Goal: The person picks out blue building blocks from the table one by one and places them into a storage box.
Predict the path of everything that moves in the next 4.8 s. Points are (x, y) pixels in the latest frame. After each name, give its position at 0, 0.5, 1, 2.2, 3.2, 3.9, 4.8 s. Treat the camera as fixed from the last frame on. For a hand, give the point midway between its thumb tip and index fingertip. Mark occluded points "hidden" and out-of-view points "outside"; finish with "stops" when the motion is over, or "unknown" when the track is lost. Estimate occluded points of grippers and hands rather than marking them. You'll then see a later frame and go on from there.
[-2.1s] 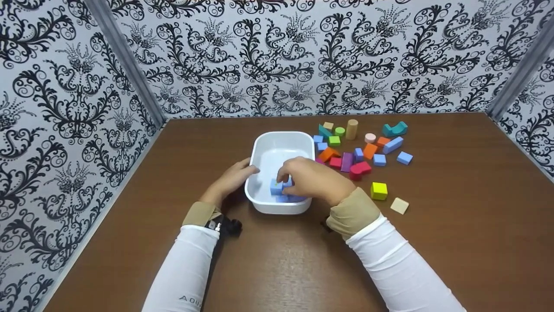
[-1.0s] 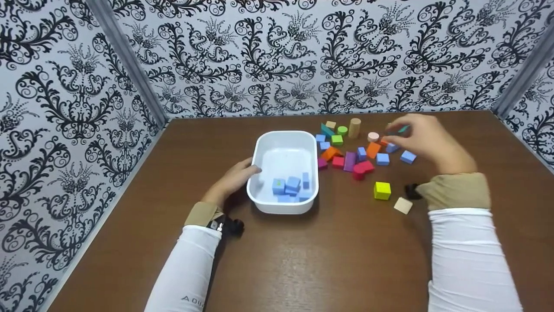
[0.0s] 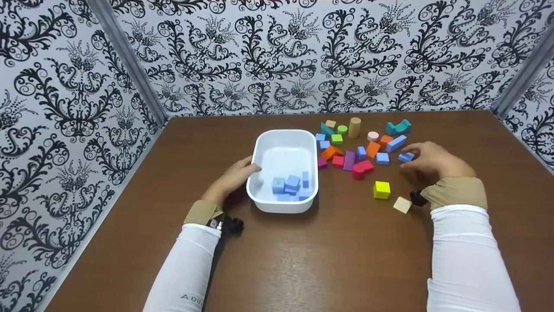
flat light blue block: (405, 157) (405, 160) (404, 156) (334, 159) (320, 168) (315, 172) (303, 177)
right hand: (404, 162) (401, 167) (402, 160) (328, 164) (314, 176) (309, 179) (298, 186)

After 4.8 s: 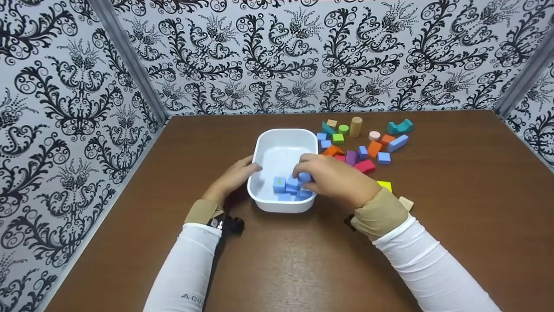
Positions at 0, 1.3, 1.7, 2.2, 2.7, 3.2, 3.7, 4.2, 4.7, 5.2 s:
long light blue block: (397, 143) (397, 143) (397, 143) (395, 144) (403, 150) (399, 151) (389, 138) (358, 144) (341, 154) (337, 155)
right hand: (299, 186) (367, 142) (405, 139) (394, 148) (402, 152) (399, 157) (380, 144) (353, 151) (337, 163) (332, 164)

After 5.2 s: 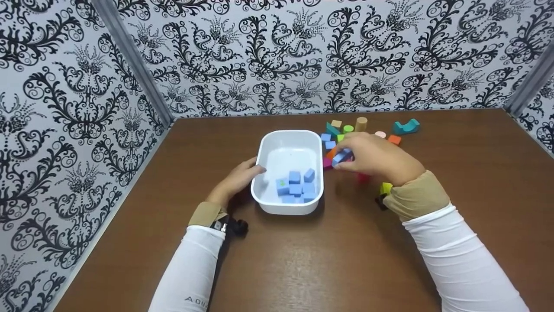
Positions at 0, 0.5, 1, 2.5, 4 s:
long light blue block: (341, 157) (307, 172) (298, 188) (292, 192) (292, 192)
right hand: (337, 166) (306, 179) (299, 193) (310, 178) (360, 176)

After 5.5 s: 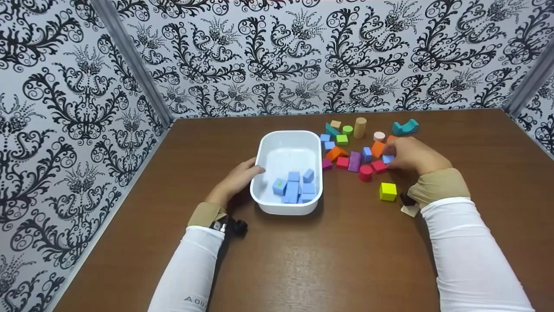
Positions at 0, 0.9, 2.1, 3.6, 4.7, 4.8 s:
square light blue block: (389, 159) (392, 150) (305, 172) (309, 187) stops
right hand: (386, 163) (391, 157) (303, 178) (331, 153) (370, 155) (369, 152)

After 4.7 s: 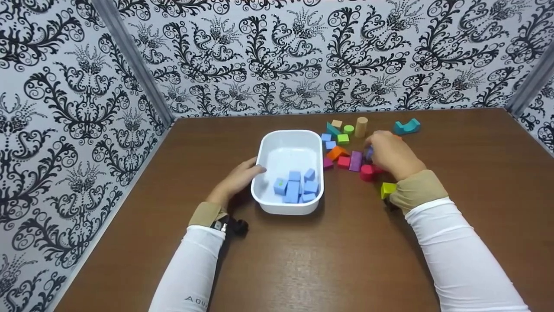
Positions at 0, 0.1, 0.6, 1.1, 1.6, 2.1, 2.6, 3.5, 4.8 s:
small blue block: (370, 153) (368, 152) (337, 144) (312, 161) (305, 174) (295, 175) stops
small light blue block: (331, 145) (331, 145) (331, 145) (331, 145) (331, 145) (331, 145) (331, 145) (326, 145) (333, 129)
right hand: (371, 154) (370, 151) (336, 148) (311, 166) (304, 179) (304, 178) (325, 149) (325, 147) (330, 134)

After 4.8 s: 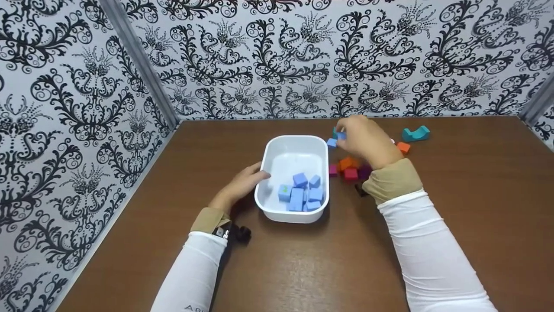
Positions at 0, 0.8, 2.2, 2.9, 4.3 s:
small light blue block: (340, 135) (295, 169) (299, 181) stops
right hand: (336, 141) (290, 176) (295, 169) (336, 145) (336, 154)

